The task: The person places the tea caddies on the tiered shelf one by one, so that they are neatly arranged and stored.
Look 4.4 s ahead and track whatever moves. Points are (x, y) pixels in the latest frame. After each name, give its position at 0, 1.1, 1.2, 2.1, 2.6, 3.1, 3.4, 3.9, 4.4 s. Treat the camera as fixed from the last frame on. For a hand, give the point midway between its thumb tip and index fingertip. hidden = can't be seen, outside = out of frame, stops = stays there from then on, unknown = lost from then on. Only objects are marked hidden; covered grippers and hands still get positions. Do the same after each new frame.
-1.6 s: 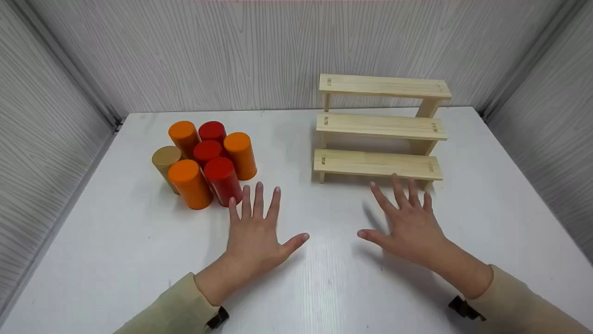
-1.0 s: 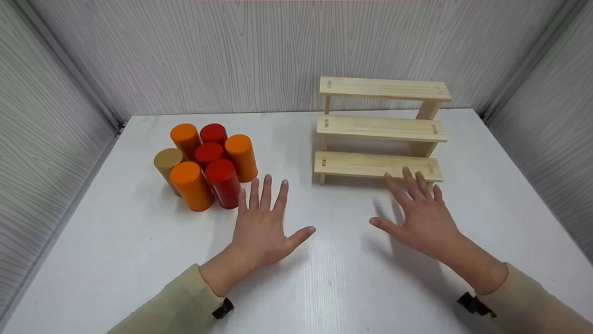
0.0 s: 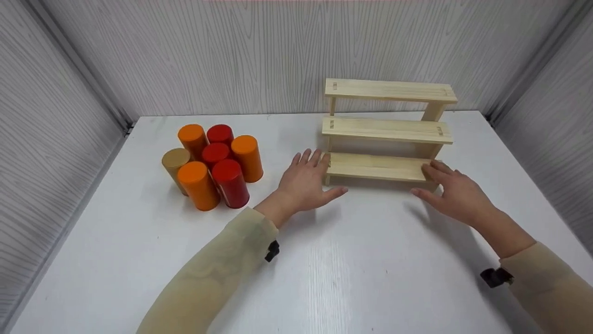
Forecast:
three-tier wooden shelf: (387, 132) (387, 131) (387, 131) (375, 136) (366, 141) (357, 148) (350, 152) (342, 158) (337, 164)
left hand: (333, 168) (335, 170) (335, 170) (324, 177) (314, 186) (304, 195) (298, 202) (290, 212) (284, 219)
right hand: (415, 174) (413, 178) (413, 178) (403, 183) (395, 190) (388, 198) (383, 202) (378, 210) (374, 217)

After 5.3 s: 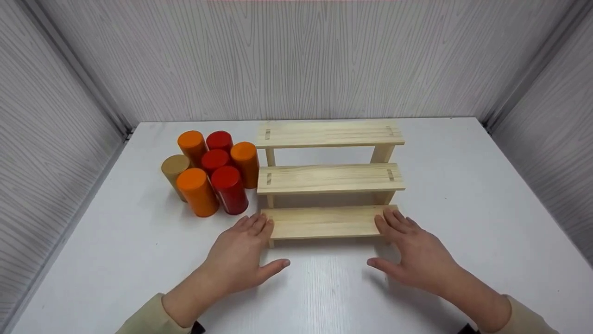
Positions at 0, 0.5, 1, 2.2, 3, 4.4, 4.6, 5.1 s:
left hand: (277, 237) (275, 239) (275, 239) (275, 237) (215, 172) (163, 160) (166, 160) (169, 160)
right hand: (368, 234) (369, 235) (384, 214) stops

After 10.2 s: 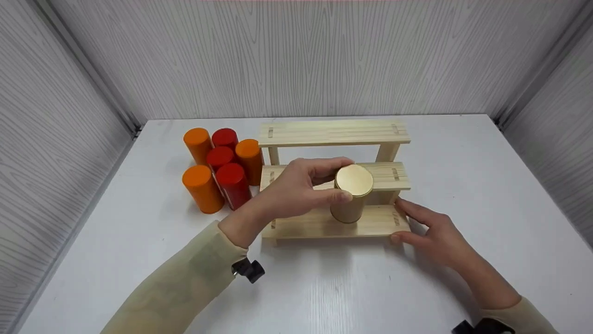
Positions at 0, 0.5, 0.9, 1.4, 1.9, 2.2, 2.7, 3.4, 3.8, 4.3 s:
gold tea caddy: (351, 194) (365, 200) (376, 202) stops
left hand: (349, 175) (363, 181) (374, 183) (378, 184) (379, 183) (379, 183) (379, 181) (360, 165) (320, 150) (262, 138)

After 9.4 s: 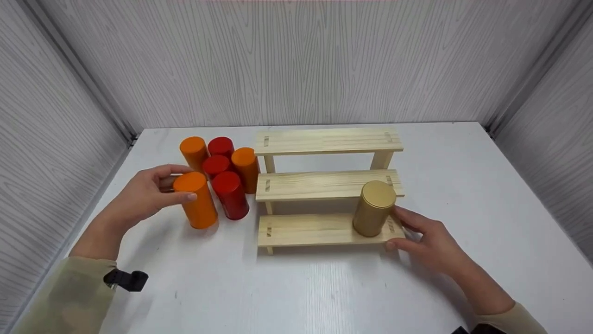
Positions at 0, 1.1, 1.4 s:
orange tea caddy: (196, 200) (213, 196) (224, 196)
left hand: (192, 179) (209, 176) (220, 176)

